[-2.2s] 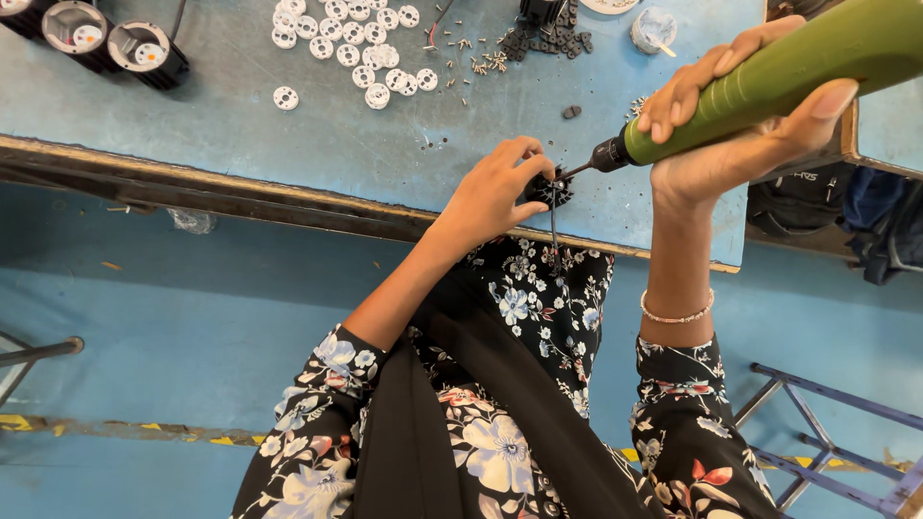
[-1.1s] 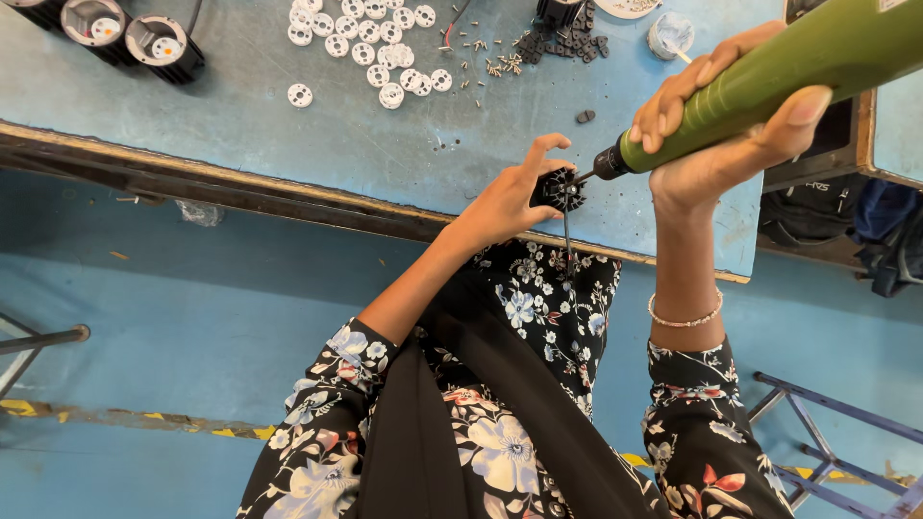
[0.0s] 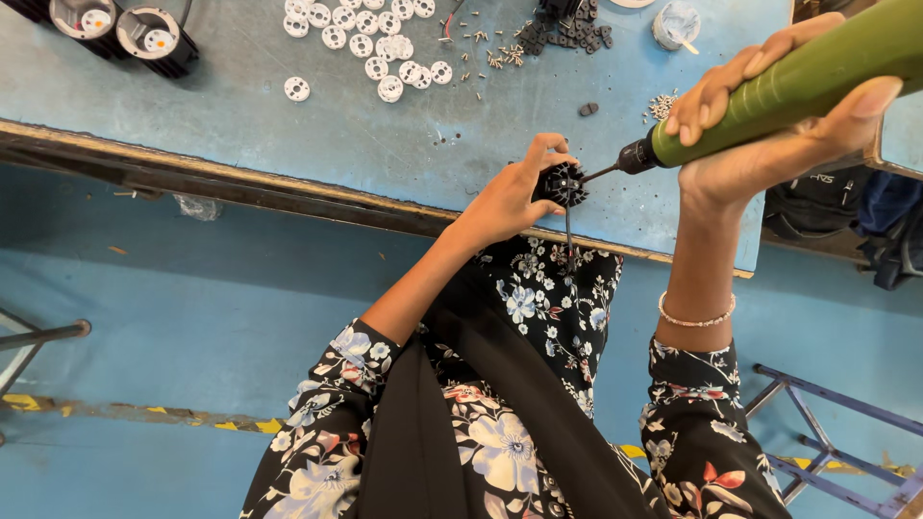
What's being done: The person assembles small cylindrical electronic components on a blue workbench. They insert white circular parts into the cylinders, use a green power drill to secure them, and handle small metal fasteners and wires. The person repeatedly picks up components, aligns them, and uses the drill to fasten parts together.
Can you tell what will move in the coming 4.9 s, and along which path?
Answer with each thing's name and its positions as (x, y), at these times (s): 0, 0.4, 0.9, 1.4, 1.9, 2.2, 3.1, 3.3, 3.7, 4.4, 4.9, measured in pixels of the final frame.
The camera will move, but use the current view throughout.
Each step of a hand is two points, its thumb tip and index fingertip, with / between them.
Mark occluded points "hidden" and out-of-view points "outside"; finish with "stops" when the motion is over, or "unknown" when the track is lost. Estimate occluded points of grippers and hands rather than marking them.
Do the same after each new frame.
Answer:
green electric screwdriver: (779, 89) (772, 89) (768, 91) (772, 86) (756, 87) (754, 87) (781, 89) (778, 87) (762, 91) (844, 111) (905, 73)
black finned cylindrical housing with wire: (561, 185) (560, 186) (559, 183) (559, 184) (559, 186) (559, 186) (559, 182) (558, 182) (558, 183) (559, 174) outside
left hand: (560, 212)/(558, 146) (560, 211)/(559, 149) (558, 208)/(556, 149) (560, 209)/(557, 152) (560, 210)/(556, 154) (561, 211)/(556, 155) (560, 209)/(552, 156) (559, 208)/(551, 155) (559, 209)/(549, 158) (557, 187)/(542, 134) outside
right hand: (890, 117)/(762, 80) (877, 113)/(748, 92) (836, 112)/(743, 87) (858, 114)/(760, 66) (855, 122)/(743, 73) (857, 119)/(737, 76) (886, 118)/(766, 78) (873, 121)/(756, 79) (824, 116)/(735, 87) outside/(863, 60) (760, 164)/(752, 165)

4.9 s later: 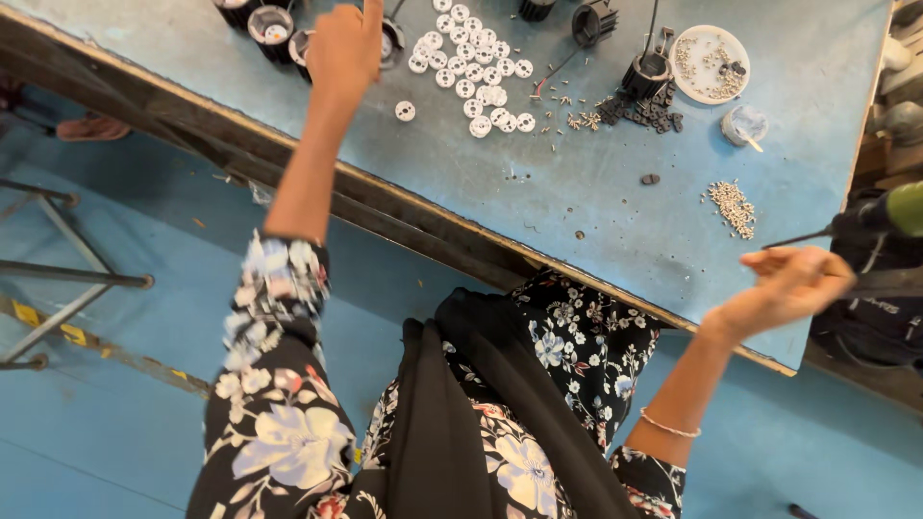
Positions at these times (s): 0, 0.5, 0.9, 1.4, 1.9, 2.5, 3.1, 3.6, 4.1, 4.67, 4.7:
black finned cylindrical housing with wire: (537, 7) (537, 7) (537, 7) outside (538, 20) (621, 255) (604, 242) (623, 297) (623, 319) stops
left hand: outside/(363, 38) outside outside (592, 50)/(566, 15) (543, 29)/(535, 6) (604, 251)/(620, 222) (607, 244)/(615, 213) (625, 322)/(648, 300) (613, 347)/(639, 319) (612, 345)/(649, 285) (610, 346)/(647, 286)
right hand: (821, 254)/(813, 255) (757, 261)/(756, 264) (742, 283)/(743, 285) (758, 283)/(754, 286) (776, 313)/(774, 313) (629, 268)/(629, 256) (624, 310)/(636, 306) (682, 343)/(675, 326) (640, 327)/(642, 306) (647, 332)/(655, 323) (650, 332)/(659, 323)

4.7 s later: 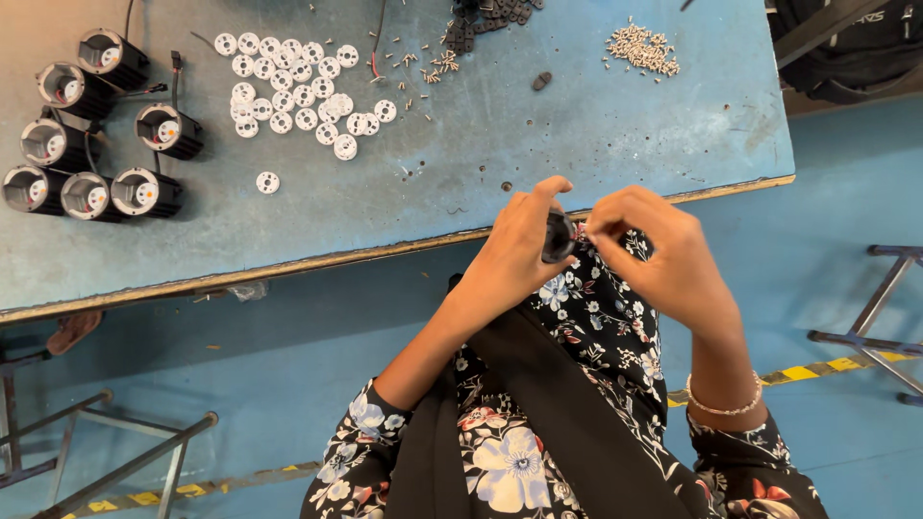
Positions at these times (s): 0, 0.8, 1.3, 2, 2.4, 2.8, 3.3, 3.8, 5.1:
black finned cylindrical housing with wire: (557, 236) (560, 182) (558, 185) (558, 199) (554, 196) (531, 149) stops
white round plastic disc: (385, 110) (385, 110) (385, 110) (385, 110) (385, 110) (385, 110) (385, 110) (385, 110) (467, 73)
left hand: (575, 265)/(568, 187) (569, 211)/(552, 132) (567, 175)/(551, 140) (552, 171)/(525, 150) (542, 168)/(518, 153) (523, 144)/(511, 124) (530, 121)/(509, 100) (520, 134)/(523, 122) (509, 117)/(509, 103)
right hand: (591, 239)/(594, 225) (577, 162)/(578, 153) (576, 161)/(577, 157) (569, 165)/(574, 156) (550, 228)/(565, 174) (519, 174)/(536, 118) (550, 114)/(551, 104) (553, 116)/(544, 109) (476, 72)/(475, 60)

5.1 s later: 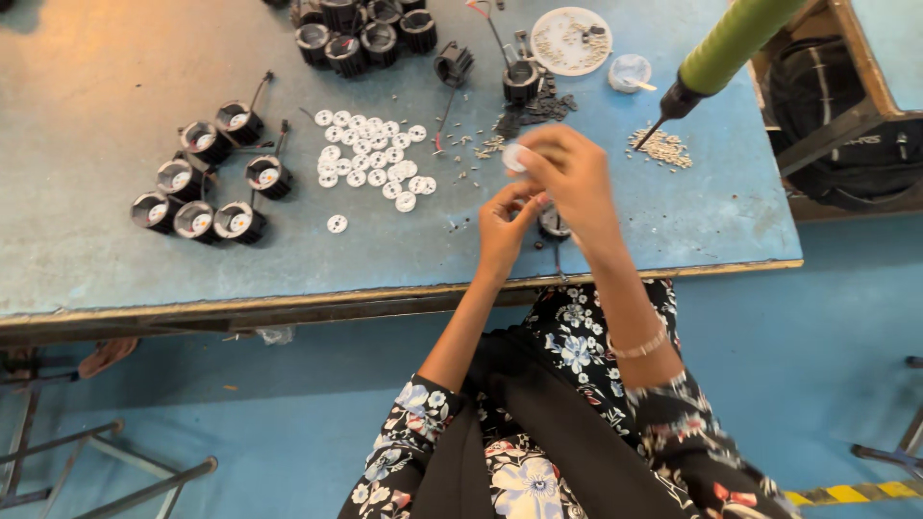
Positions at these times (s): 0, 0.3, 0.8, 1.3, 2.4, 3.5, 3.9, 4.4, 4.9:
white round plastic disc: (515, 157) (578, 200) (568, 194) (564, 195) (577, 205) (573, 199) (568, 191) (564, 187) (563, 184)
small paste applicator stick: (643, 85) (643, 85) (643, 85) (643, 85) (643, 85) (643, 85) (643, 75) (642, 64) (641, 52)
left hand: (543, 198)/(544, 188) (549, 196)/(554, 189) (553, 199)/(558, 193) (555, 197)/(556, 194) (564, 207)/(560, 185) (562, 203)/(563, 198) (557, 196)/(559, 188) (552, 191)/(555, 185) (552, 189)/(556, 184)
right hand: (521, 159)/(520, 152) (587, 193)/(583, 189) (577, 189)/(575, 186) (573, 194)/(569, 188) (593, 212)/(589, 207) (594, 203)/(586, 195) (656, 97)/(666, 80) (646, 55)/(641, 55) (652, 48)/(650, 46)

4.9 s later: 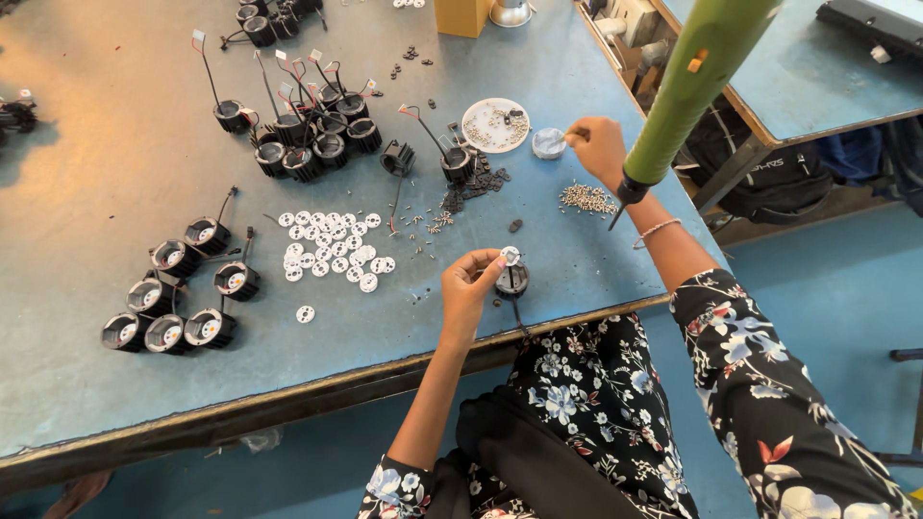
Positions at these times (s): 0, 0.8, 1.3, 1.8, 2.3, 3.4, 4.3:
small paste applicator stick: (560, 140) (620, 152) (536, 266) (528, 269) (526, 269) (533, 262) (527, 274)
right hand: (568, 136)/(566, 134) (635, 155)/(631, 157) (555, 275)/(552, 265) (548, 288)/(540, 272) (550, 291)/(538, 276) (549, 266)/(544, 255) (546, 297)/(536, 283)

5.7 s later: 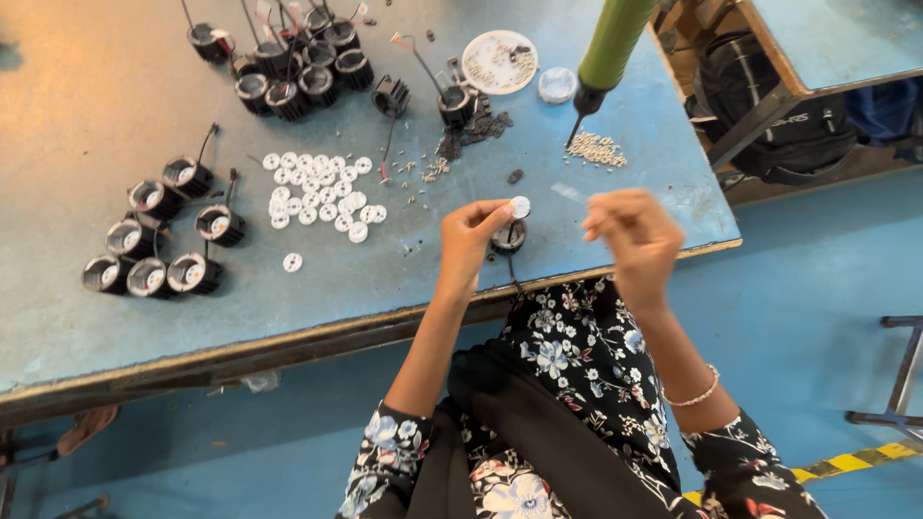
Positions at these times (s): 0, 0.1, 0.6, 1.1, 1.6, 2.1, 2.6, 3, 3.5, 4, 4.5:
white round plastic disc: (519, 208) (515, 210) (507, 202) (511, 213) (508, 212) (511, 216) (513, 228) (513, 227) (510, 234) stops
small paste applicator stick: (571, 195) (571, 174) (571, 97) stops
left hand: (506, 211)/(511, 207) (504, 212)/(509, 208) (495, 209)/(500, 202) (498, 217)/(503, 211) (496, 217)/(502, 211) (497, 221)/(503, 216) (499, 229)/(507, 225) (503, 238)/(499, 224) (498, 240)/(495, 232) stops
right hand: (600, 208)/(599, 203) (660, 161)/(655, 158) (593, 74)/(594, 66) (538, 235)/(536, 211) (513, 269)/(525, 266) (526, 227)/(522, 212) (529, 227)/(524, 223) (531, 227)/(526, 223) (522, 241)/(522, 229) (519, 241)/(520, 229) (519, 232)/(521, 235)

